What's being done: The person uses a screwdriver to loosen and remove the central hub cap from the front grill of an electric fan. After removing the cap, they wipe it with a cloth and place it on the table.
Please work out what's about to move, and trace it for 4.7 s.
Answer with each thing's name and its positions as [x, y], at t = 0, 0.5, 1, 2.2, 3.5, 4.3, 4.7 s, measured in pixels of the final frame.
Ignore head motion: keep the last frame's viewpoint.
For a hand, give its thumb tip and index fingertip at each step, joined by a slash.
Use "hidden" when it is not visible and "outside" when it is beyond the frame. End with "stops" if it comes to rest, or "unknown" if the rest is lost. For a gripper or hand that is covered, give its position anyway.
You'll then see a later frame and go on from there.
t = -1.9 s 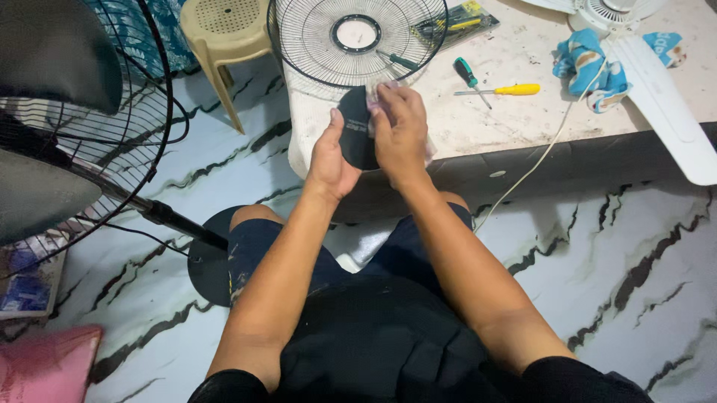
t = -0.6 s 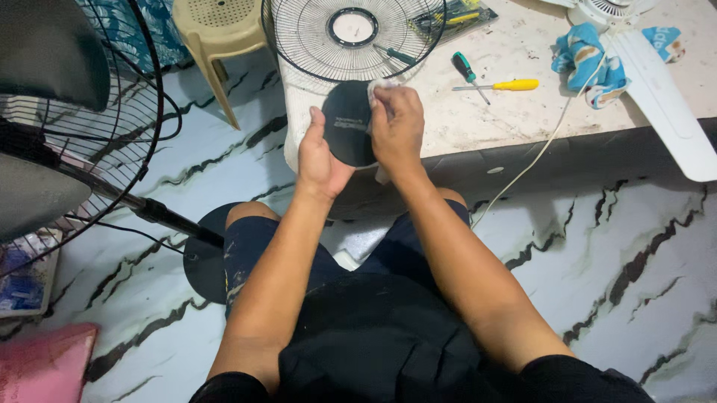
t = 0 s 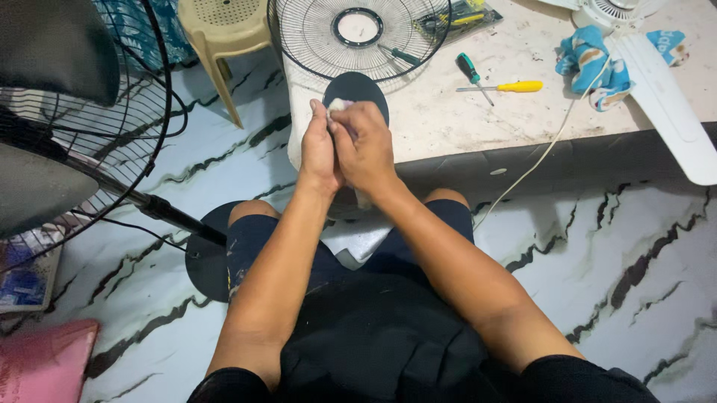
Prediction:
round black hub cap: [356, 110] [356, 114] [356, 105] [358, 104] [347, 106] [360, 123] [363, 126]
purple and white cloth: [339, 110] [379, 175] [340, 117] [372, 169] [359, 121] [380, 145] [385, 156]
left hand: [312, 99]/[350, 103] [318, 99]/[358, 85] [309, 98]/[352, 103] [309, 101]/[330, 91] [320, 97]/[346, 93] [345, 130]/[365, 109] [348, 131]/[365, 109]
right hand: [336, 124]/[334, 115] [370, 86]/[370, 79] [335, 137]/[334, 128] [409, 91]/[392, 96] [356, 147]/[359, 140] [375, 102]/[378, 80] [379, 96]/[382, 88]

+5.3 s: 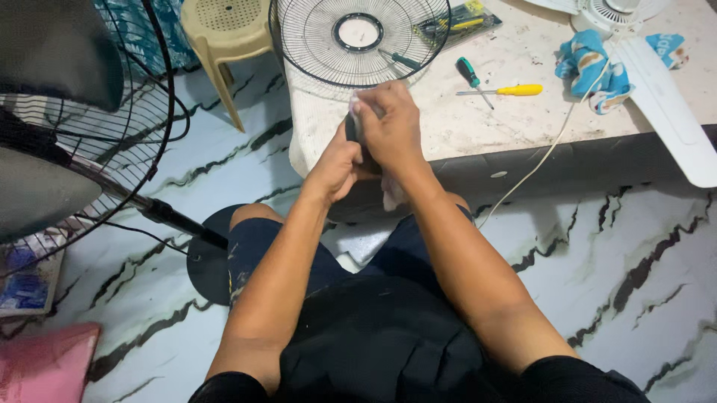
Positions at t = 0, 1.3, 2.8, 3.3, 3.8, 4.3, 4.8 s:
round black hub cap: [353, 128] [350, 109] [355, 118] [348, 112] [346, 117] [336, 120] [346, 122]
purple and white cloth: [390, 188] [379, 137] [384, 182] [379, 136] [375, 153] [372, 157] [377, 142]
left hand: [362, 156]/[365, 106] [309, 102]/[347, 88] [329, 114]/[359, 106] [312, 109]/[343, 96] [318, 113]/[333, 99] [300, 119]/[311, 116] [328, 131]/[329, 119]
right hand: [357, 104]/[360, 94] [383, 116]/[376, 107] [361, 115]/[362, 111] [392, 98]/[397, 93] [391, 105]/[386, 103] [379, 113]/[372, 115] [397, 107]/[391, 104]

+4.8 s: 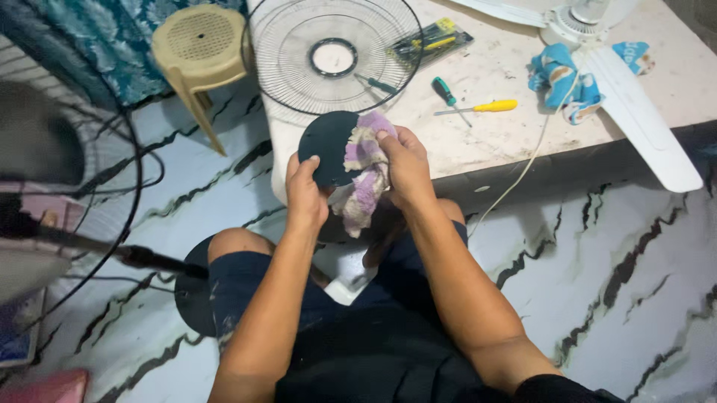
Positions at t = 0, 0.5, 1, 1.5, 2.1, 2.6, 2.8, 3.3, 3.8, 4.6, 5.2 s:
round black hub cap: [333, 149] [327, 136] [344, 124] [362, 98] [362, 107] [386, 135] [386, 138] [368, 151] [371, 157] stops
purple and white cloth: [364, 170] [388, 131] [393, 117] [408, 105] [431, 118] [454, 100] [449, 109] stops
left hand: [316, 159]/[317, 147] [318, 161]/[309, 144] [341, 152]/[340, 146] [354, 131]/[350, 111] [353, 137]/[343, 117] [370, 158]/[366, 145] [367, 157]/[367, 147] [349, 169]/[340, 158] [350, 152]/[346, 145] [363, 144]/[363, 142] [364, 140]/[363, 139]
right hand: [382, 134]/[375, 130] [414, 119]/[409, 108] [395, 132]/[395, 119] [408, 121]/[404, 114] [429, 128]/[430, 120] [435, 130]/[437, 123] [413, 137]/[406, 133] [397, 151]/[393, 148] [398, 147]/[398, 142] [404, 134]/[403, 130] [442, 134]/[451, 130]

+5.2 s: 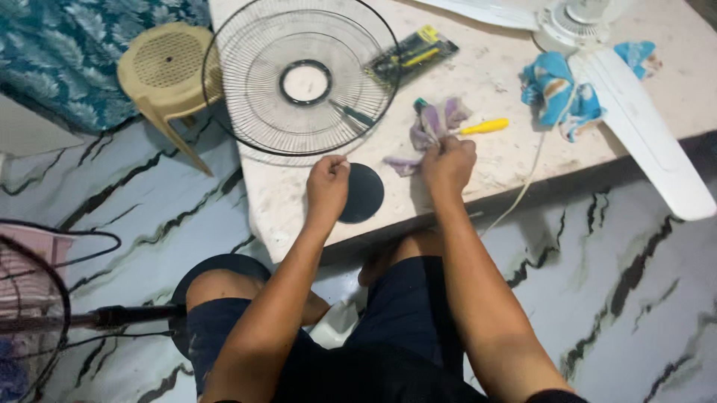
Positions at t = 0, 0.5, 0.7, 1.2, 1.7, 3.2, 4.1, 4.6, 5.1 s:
purple and white cloth: [432, 129] [381, 152] [390, 149] [405, 145] [426, 140] [379, 149] [371, 201] [365, 191] [354, 175]
black wire fan grill: [303, 76] [303, 76] [303, 76] [303, 76] [303, 76] [333, 72] [332, 131] [305, 164] [301, 150]
dark teal-handled screwdriver: [353, 113] [353, 113] [353, 113] [345, 105] [397, 143] hidden [405, 147] stops
left hand: [346, 162]/[346, 159] [351, 126]/[347, 120] [365, 115]/[359, 104] [365, 112]/[357, 102] [404, 166]/[406, 156] [314, 177]/[307, 159] [331, 201]/[333, 196] [334, 240]/[320, 211] [345, 234]/[332, 211]
right hand: [433, 146]/[442, 141] [405, 134]/[412, 136] [411, 142]/[416, 145] [431, 136]/[432, 144] [448, 132]/[452, 135] [406, 130]/[409, 131] [348, 214]/[342, 197] [345, 212]/[343, 194] [339, 193]/[326, 174]

